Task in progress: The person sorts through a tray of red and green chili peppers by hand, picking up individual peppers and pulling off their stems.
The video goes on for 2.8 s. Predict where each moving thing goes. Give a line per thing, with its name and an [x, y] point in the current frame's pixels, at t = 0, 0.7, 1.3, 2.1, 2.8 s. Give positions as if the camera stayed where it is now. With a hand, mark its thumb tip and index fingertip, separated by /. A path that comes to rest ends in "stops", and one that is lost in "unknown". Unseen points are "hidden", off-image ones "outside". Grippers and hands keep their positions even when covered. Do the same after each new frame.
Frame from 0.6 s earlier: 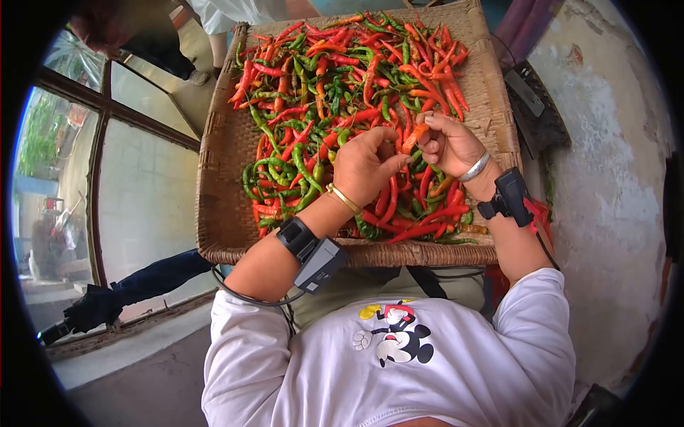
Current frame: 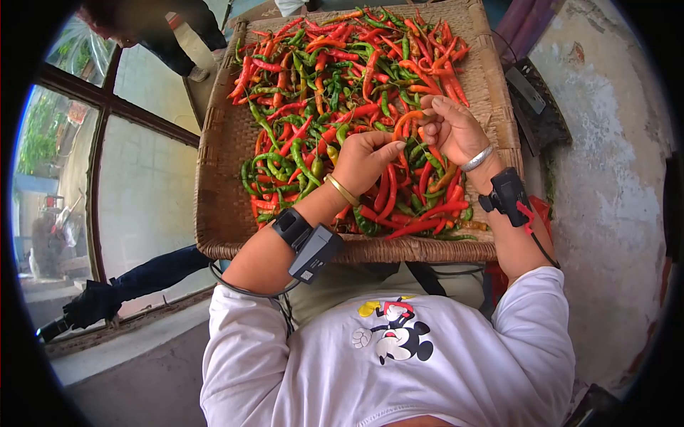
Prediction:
curved orange chili pepper: [407, 118] [157, 137] [190, 224] hidden hidden
left hand: [402, 146]/[399, 151] [165, 163]/[178, 167] [168, 203]/[171, 208] [371, 153]/[369, 146] [376, 140]/[384, 129]
right hand: [438, 100]/[426, 102] [425, 113]/[416, 118] [407, 141]/[402, 143] [396, 176]/[393, 164] [384, 142]/[386, 135]

